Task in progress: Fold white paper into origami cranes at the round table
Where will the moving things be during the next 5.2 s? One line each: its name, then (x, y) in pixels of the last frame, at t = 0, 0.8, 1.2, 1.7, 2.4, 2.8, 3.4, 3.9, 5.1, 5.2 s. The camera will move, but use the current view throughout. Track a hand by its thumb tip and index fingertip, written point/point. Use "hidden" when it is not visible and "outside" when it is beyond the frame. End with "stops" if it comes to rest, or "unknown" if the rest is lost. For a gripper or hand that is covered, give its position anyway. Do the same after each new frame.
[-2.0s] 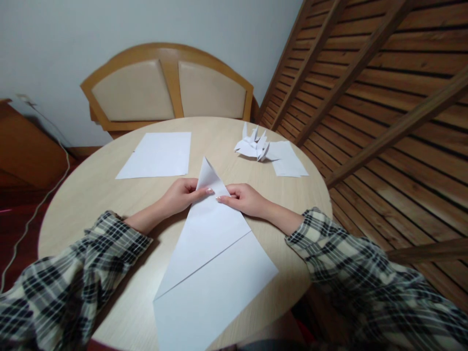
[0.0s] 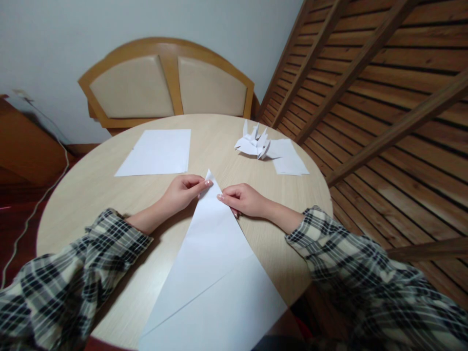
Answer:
large folded white paper sheet: (212, 281) (213, 284) (214, 285) (212, 286) (212, 284) (208, 282) (193, 291) (188, 285) (228, 219) (227, 212)
left hand: (213, 184)/(201, 196) (213, 182)/(205, 195) (212, 181)/(208, 191) (212, 178)/(212, 184) (208, 168)/(205, 185) (216, 179)/(209, 191) (227, 192)/(220, 204) (223, 190)/(209, 202) (199, 206)/(179, 209) (196, 199)/(181, 206)
right hand: (215, 199)/(231, 210) (214, 198)/(229, 210) (213, 201)/(230, 212) (213, 202)/(230, 213) (214, 197)/(230, 209) (215, 193)/(232, 206) (219, 181)/(228, 195) (229, 168)/(238, 185) (276, 137)/(276, 155) (279, 136)/(279, 154)

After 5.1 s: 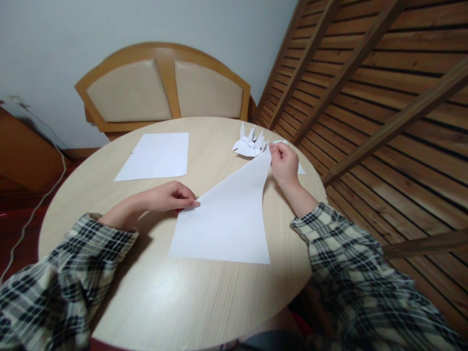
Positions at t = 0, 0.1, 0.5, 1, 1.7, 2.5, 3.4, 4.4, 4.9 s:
large folded white paper sheet: (227, 220) (226, 214) (209, 189) (208, 190) (204, 193) (185, 197) (187, 192) (232, 252) (235, 234)
left hand: (198, 209)/(179, 212) (196, 202)/(180, 209) (179, 167)/(174, 172) (172, 165)/(169, 173) (172, 165)/(170, 172) (160, 160)/(156, 165) (220, 206)/(223, 191) (243, 226)/(249, 230) (221, 223)/(227, 208)
right hand: (272, 140)/(273, 157) (275, 139)/(275, 156) (272, 144)/(271, 161) (269, 146)/(268, 163) (267, 147)/(268, 163) (241, 184)/(235, 181) (242, 196)/(233, 199) (239, 190)/(245, 194) (240, 187)/(246, 193)

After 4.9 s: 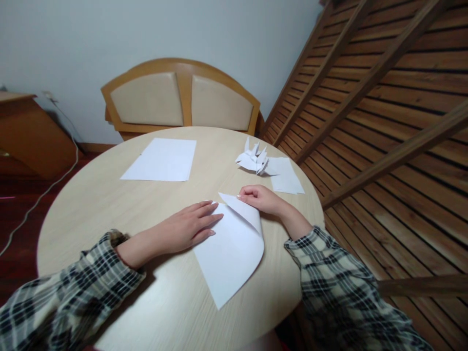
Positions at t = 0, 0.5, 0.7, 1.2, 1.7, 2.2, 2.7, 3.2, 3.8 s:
large folded white paper sheet: (227, 246) (245, 251) stops
left hand: (214, 233)/(223, 218) (226, 244)/(232, 227) (226, 244)/(230, 228) (223, 244)/(228, 228) (223, 244)/(222, 232) (224, 245)/(221, 229) (226, 247)/(225, 220) stops
right hand: (237, 199)/(243, 205) (237, 202)/(239, 208) (233, 204)/(238, 209) (232, 205)/(237, 210) stops

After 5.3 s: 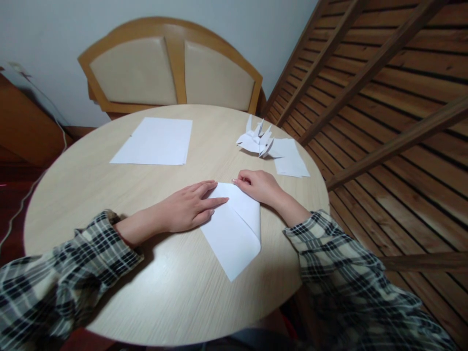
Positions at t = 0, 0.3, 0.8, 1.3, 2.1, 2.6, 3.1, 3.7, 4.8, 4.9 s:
large folded white paper sheet: (231, 225) (231, 225) (231, 225) (231, 226) (232, 225) (231, 224) (226, 220) (203, 208) stops
left hand: (213, 212)/(226, 201) (212, 212)/(226, 200) (213, 212)/(226, 201) (213, 212)/(225, 200) (213, 212)/(225, 200) (213, 212)/(224, 200) (211, 207)/(221, 198) (217, 205)/(207, 183) stops
right hand: (234, 180)/(239, 186) (237, 179)/(239, 186) (241, 190)/(235, 183) (241, 229)/(234, 201) (249, 264)/(242, 220) (268, 292)/(260, 242) (259, 289)/(249, 242) (228, 260)/(218, 224) (227, 210)/(232, 186) (228, 209)/(232, 186)

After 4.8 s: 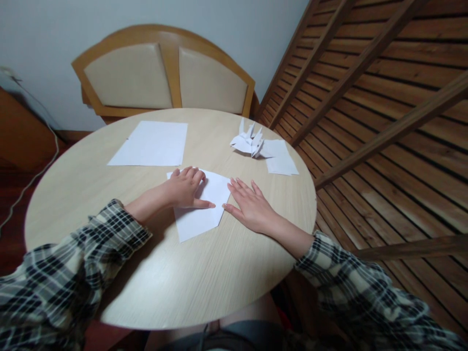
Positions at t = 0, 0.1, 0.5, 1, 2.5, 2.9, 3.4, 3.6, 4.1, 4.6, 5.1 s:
large folded white paper sheet: (200, 206) (200, 206) (200, 204) (201, 203) (200, 205) (201, 205) (200, 205) (200, 206) (200, 205) (207, 203) (211, 202)
left hand: (213, 206)/(203, 182) (213, 206)/(203, 182) (213, 206)/(204, 181) (214, 206)/(204, 179) (213, 193)/(203, 172) (213, 194)/(204, 173) (207, 183)/(208, 174) (206, 183)/(208, 171) (207, 184)/(206, 169) (202, 181)/(191, 182) (195, 180)/(188, 181)
right hand: (222, 206)/(226, 185) (223, 205)/(227, 184) (225, 197)/(228, 182) (228, 194)/(232, 181) (211, 191)/(210, 173) (211, 191)/(212, 172) (210, 191)/(210, 173) (210, 191)/(210, 174) (209, 192)/(210, 174) (217, 186)/(212, 184) (216, 186)/(212, 179)

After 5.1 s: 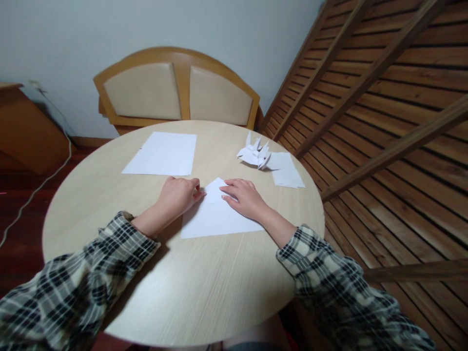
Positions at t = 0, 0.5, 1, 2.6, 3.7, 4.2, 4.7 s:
large folded white paper sheet: (218, 213) (220, 207) (225, 201) (222, 182) (220, 177) (219, 182) (221, 184)
left hand: (203, 191)/(196, 192) (189, 194)/(202, 198) (210, 219)/(218, 195) unknown
right hand: (223, 197)/(219, 190) (228, 191)/(223, 187) (236, 186)/(241, 175) (248, 196)/(234, 191) (245, 183)/(246, 189) (240, 190)/(244, 193) (240, 187)/(243, 190)

